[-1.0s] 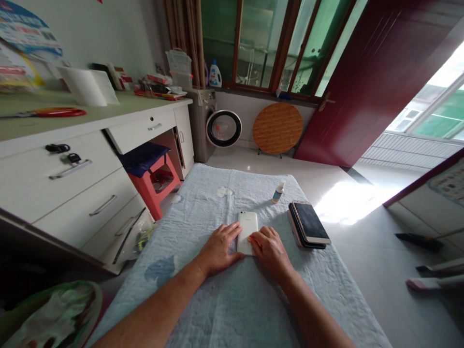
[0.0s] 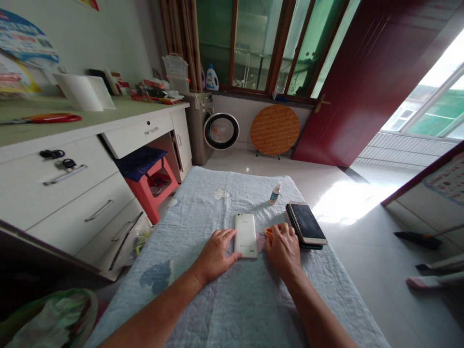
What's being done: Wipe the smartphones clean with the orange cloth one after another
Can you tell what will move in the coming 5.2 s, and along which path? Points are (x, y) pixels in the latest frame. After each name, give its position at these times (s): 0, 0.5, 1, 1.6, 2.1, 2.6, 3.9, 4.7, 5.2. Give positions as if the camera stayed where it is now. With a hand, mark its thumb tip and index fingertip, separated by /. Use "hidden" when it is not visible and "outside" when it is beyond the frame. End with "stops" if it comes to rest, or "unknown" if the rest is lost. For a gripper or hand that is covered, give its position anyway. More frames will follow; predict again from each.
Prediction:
white smartphone: (246, 236) (245, 236) (245, 234) (244, 239) (245, 239) (247, 240) (303, 217) stops
orange cloth: (270, 233) (279, 245) stops
left hand: (238, 254)/(240, 232) (237, 245)/(239, 231) (239, 244)/(238, 230) (243, 238)/(246, 240) (240, 241)/(237, 230) (235, 243)/(238, 228) (231, 240)/(233, 225) (231, 241)/(234, 228) (232, 241)/(235, 229)
right hand: (271, 236)/(269, 235) (256, 242)/(253, 243) (259, 238)/(257, 229) (241, 251)/(238, 241) (242, 256)/(239, 239) (246, 256)/(247, 232) (301, 224)/(305, 211) (295, 224)/(308, 211) (299, 227)/(308, 212)

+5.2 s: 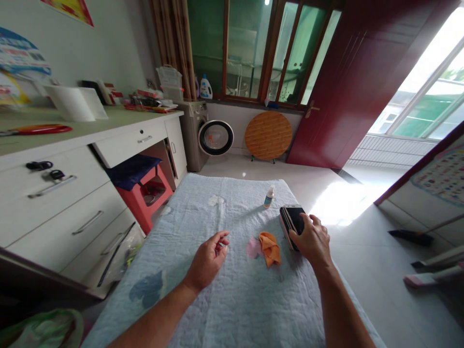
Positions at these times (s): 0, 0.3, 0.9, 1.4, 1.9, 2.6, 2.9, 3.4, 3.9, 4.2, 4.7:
white smartphone: (297, 221) (296, 222) (299, 223) (301, 223) (301, 223) (277, 217) (235, 219) (208, 224) (183, 229) stops
stack of smartphones: (296, 229) (296, 229) (301, 231) (303, 231) (302, 230) (279, 224) (233, 228) (201, 232) (177, 235) stops
left hand: (227, 247)/(230, 234) (227, 248)/(230, 235) (282, 231)/(283, 233) (298, 219)/(301, 224) unknown
right hand: (294, 230)/(302, 214) (292, 227)/(303, 214) (307, 220)/(302, 224) (305, 222)/(302, 227) (304, 224)/(303, 228) (283, 218)/(278, 219) (242, 220)/(236, 216) unknown

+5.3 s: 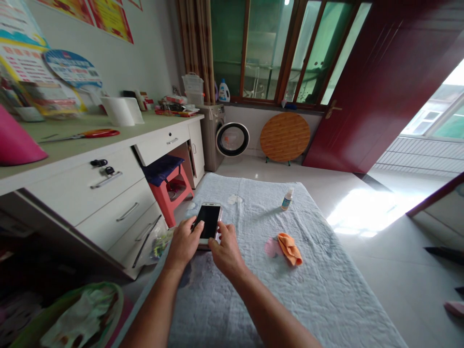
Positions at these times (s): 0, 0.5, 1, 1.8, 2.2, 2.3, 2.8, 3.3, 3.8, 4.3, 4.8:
white smartphone: (207, 221) (207, 222) (207, 220) (250, 235) (256, 242) (258, 243) (259, 245) (260, 244) stops
orange cloth: (289, 249) (289, 249) (289, 249) (289, 249) (289, 249) (289, 249) (288, 250) (286, 245) (272, 234) (271, 257) (270, 235)
left hand: (200, 221)/(197, 217) (203, 223)/(199, 217) (202, 222)/(197, 215) (255, 260)/(240, 223) (261, 267)/(250, 230) (262, 267)/(251, 232) (261, 266)/(253, 239) (267, 267)/(255, 238) (267, 269)/(258, 241) stops
right hand: (214, 241)/(212, 225) (212, 238)/(211, 226) (213, 236)/(211, 223) (259, 244)/(259, 236) (265, 251)/(264, 239) (267, 251)/(265, 238) (288, 237)/(286, 232) (284, 241)/(280, 239) (273, 238)/(266, 235) (276, 260)/(265, 260) (271, 237)/(264, 236)

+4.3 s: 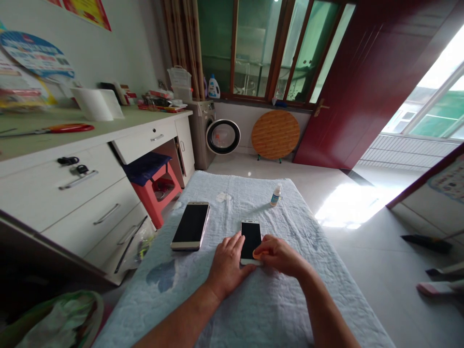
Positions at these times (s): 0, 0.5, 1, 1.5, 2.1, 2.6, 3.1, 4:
orange cloth: (257, 253) (258, 231) (246, 222) (259, 223) (244, 224) (260, 223) (249, 220) (255, 228)
right hand: (264, 256)/(253, 257) (259, 233)/(253, 233) (245, 222)/(242, 228) (262, 225)/(255, 225) (245, 224)/(242, 229) (262, 225)/(257, 228) (249, 223)/(247, 227) (257, 231)/(253, 237)

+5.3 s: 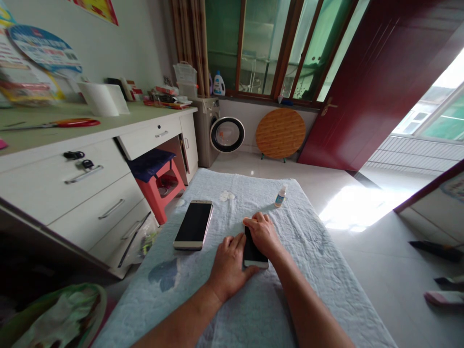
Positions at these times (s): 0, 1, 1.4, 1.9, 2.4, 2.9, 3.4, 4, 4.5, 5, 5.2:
orange cloth: (248, 222) (250, 232) (253, 257) (259, 226) (256, 234) (252, 221) (249, 221) (264, 222) (249, 220) (264, 221) (265, 221)
right hand: (249, 224)/(244, 226) (253, 234)/(246, 239) (257, 255)/(254, 267) (259, 228)/(255, 231) (262, 236)/(257, 244) (253, 223)/(249, 223) (250, 223)/(246, 222) (265, 223)/(261, 222) (249, 223)/(247, 224) (265, 222)/(261, 223) (266, 223)/(261, 224)

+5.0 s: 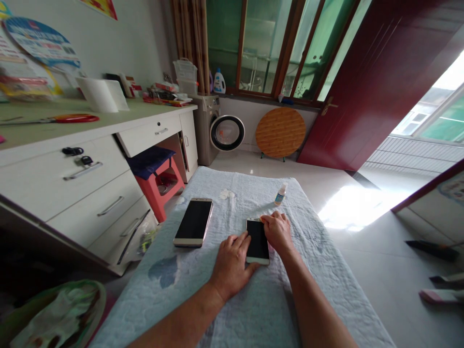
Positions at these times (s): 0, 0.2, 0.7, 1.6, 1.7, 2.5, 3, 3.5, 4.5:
orange cloth: (264, 219) (265, 219) (250, 218) (254, 218) (253, 218) (264, 218) (253, 218) (259, 217) (262, 231)
right hand: (265, 221)/(260, 221) (266, 222)/(261, 222) (251, 221)/(248, 223) (253, 220)/(251, 222) (252, 220)/(251, 222) (266, 220)/(261, 220) (252, 220)/(250, 222) (260, 219)/(256, 220) (265, 233)/(259, 234)

